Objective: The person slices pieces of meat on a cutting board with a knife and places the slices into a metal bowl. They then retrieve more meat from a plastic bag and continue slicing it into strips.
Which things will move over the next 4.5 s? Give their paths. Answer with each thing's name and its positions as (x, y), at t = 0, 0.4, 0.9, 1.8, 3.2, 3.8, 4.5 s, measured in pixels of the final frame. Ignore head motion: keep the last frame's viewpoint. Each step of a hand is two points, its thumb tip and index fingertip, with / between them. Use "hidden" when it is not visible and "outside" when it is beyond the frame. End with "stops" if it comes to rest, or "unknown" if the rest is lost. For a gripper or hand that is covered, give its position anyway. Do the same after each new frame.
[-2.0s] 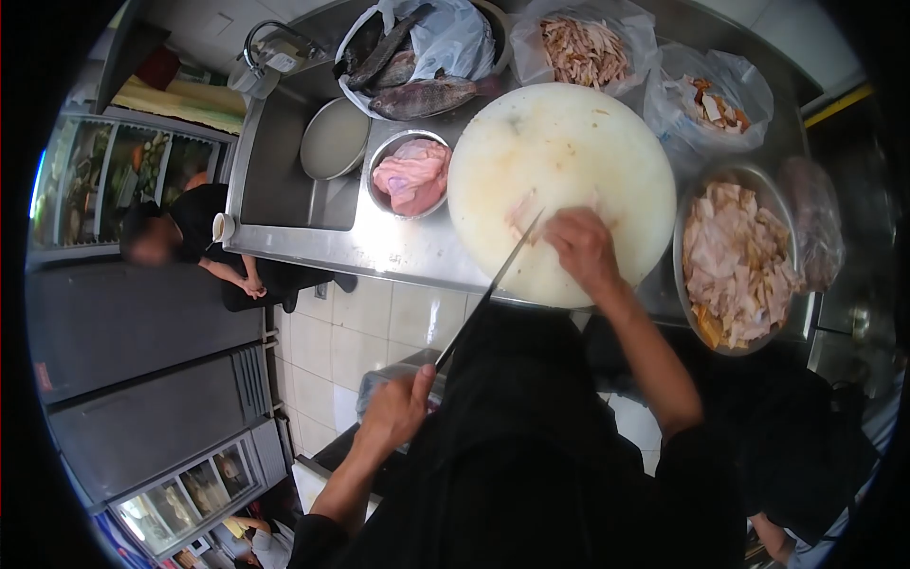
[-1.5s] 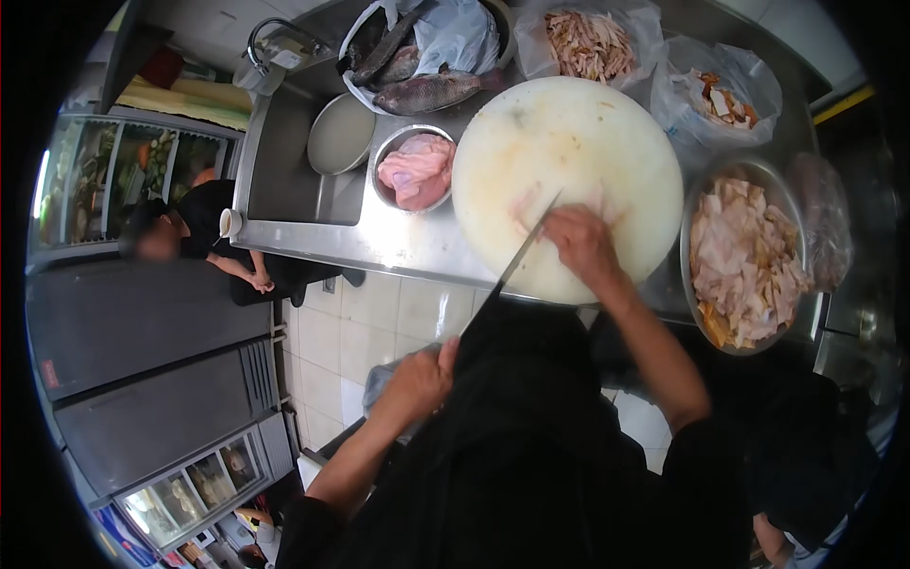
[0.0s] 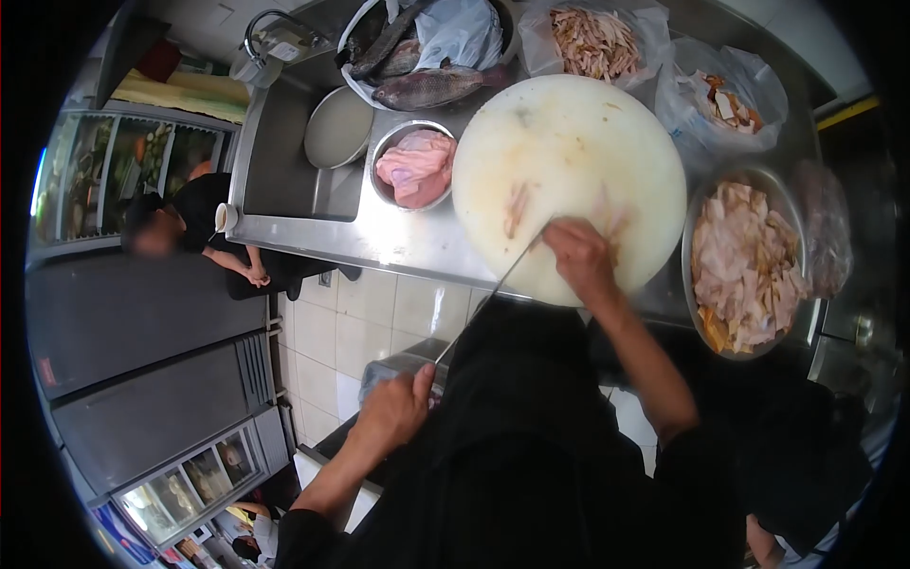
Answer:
yellow-handled kitchen knife: (483, 304) (491, 278) (481, 288) (486, 302) (490, 284) (502, 295) (501, 288)
left hand: (430, 365)/(414, 394) (438, 341)/(429, 375) (431, 350)/(426, 389) (434, 352)/(420, 382) (438, 339)/(426, 374) (447, 355)/(437, 384) (449, 344)/(441, 377)
right hand: (553, 236)/(548, 232) (593, 200)/(602, 186) (589, 201)/(590, 189) (551, 240)/(551, 237) (566, 236)/(567, 220) (552, 248)/(555, 241) (612, 226)/(620, 219)

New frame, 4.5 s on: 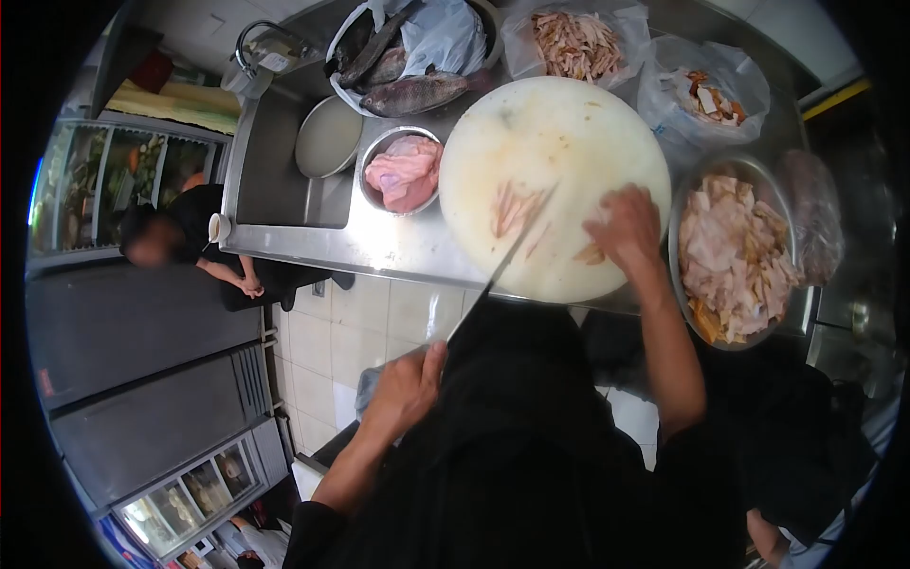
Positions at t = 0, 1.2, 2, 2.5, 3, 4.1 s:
yellow-handled kitchen knife: (489, 286) (480, 293) (478, 305) (482, 297) (484, 284) (469, 291)
left hand: (439, 342)/(433, 376) (432, 348)/(427, 382) (423, 359)/(410, 387) (439, 355)/(419, 361) (446, 327)/(425, 361) (424, 342)/(417, 376)
right hand: (597, 222)/(605, 215) (530, 238)/(535, 252) (546, 247)/(546, 241) (546, 240)/(548, 230) (581, 235)/(584, 233) (560, 264)/(556, 237)

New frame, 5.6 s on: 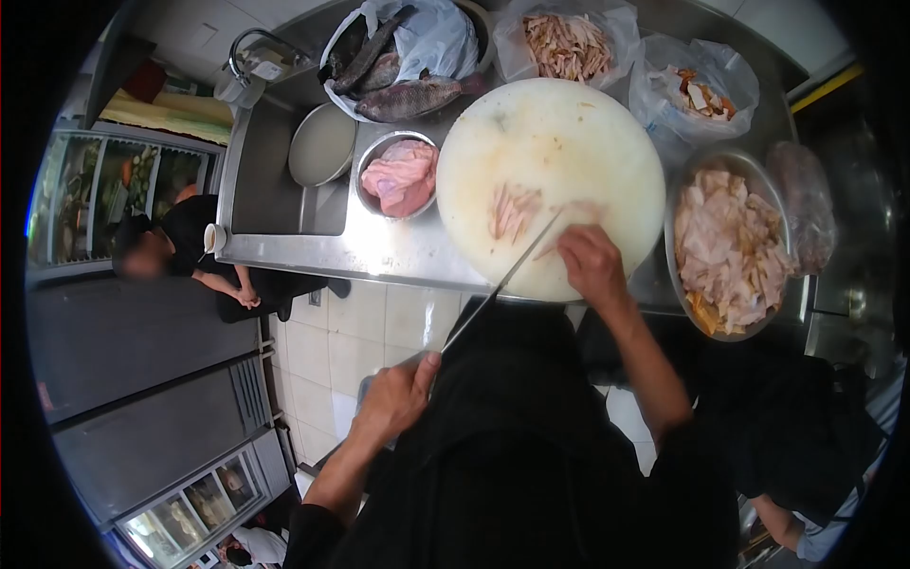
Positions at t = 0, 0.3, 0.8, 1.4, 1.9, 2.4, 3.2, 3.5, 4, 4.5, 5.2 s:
yellow-handled kitchen knife: (491, 297) (495, 300) (502, 297) (437, 255) (465, 267) (443, 284) (501, 208) (514, 123) (475, 165) (481, 190) (535, 193)
bunch of thin meat strips: (513, 213) (513, 213) (513, 213) (526, 219) (544, 229) (545, 225) (565, 112) (544, 15) hidden hidden hidden
left hand: (432, 353)/(422, 385) (434, 354)/(420, 387) (446, 351)/(428, 381) (404, 311)/(387, 342) (437, 311)/(409, 337) (405, 309)/(402, 355) (472, 211)/(461, 268) (486, 131)/(496, 178) (436, 208)/(458, 267) (447, 224)/(473, 283) (484, 225)/(487, 289)
right hand: (561, 248)/(561, 239) (559, 252)/(557, 245) (558, 251)/(556, 244) (576, 229)/(558, 207) (566, 233)/(579, 208) (540, 221)/(579, 200) (546, 118)/(563, 100) (536, 15)/(539, 8) (559, 148)/(556, 138) (571, 59)/(565, 55) (774, 215)/(774, 192)

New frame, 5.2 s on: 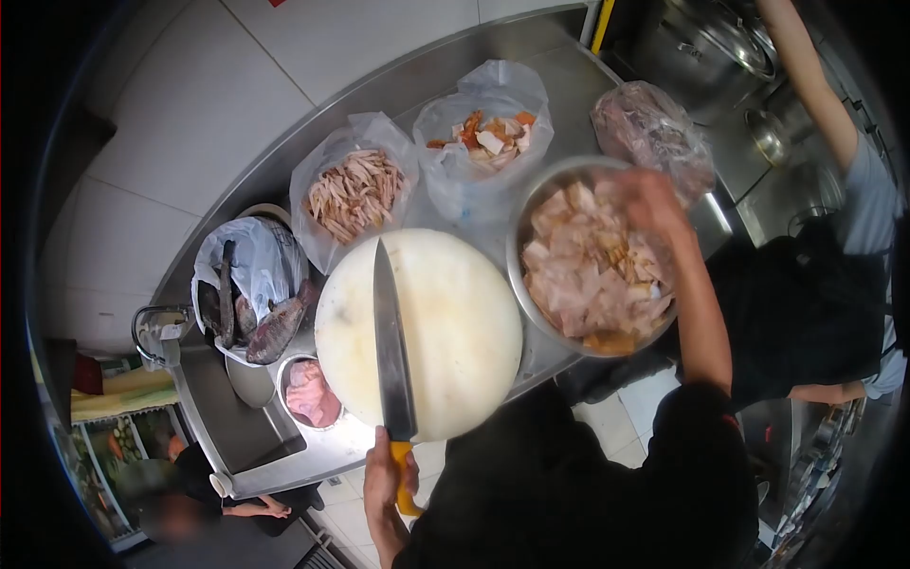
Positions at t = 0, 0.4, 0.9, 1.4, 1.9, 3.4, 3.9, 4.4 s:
yellow-handled kitchen knife: (394, 370) (407, 367) (398, 366) (381, 410) (372, 457) (419, 460) (410, 449) (423, 428)
slab of meat with golden skin: hidden hidden hidden (581, 231) (592, 217) (433, 400) stops
left hand: (372, 425)/(409, 460) (386, 422)/(423, 458) (385, 422)/(417, 454) (372, 463)/(408, 489) (364, 500)/(403, 521) (413, 518)/(423, 536) (405, 496)/(411, 516) (418, 487)/(424, 503)
right hand: (621, 200)/(607, 178) (580, 245)/(571, 223) (575, 301)/(548, 274) (582, 241)/(581, 216) (601, 209)/(599, 210) (437, 417)/(426, 392) stops

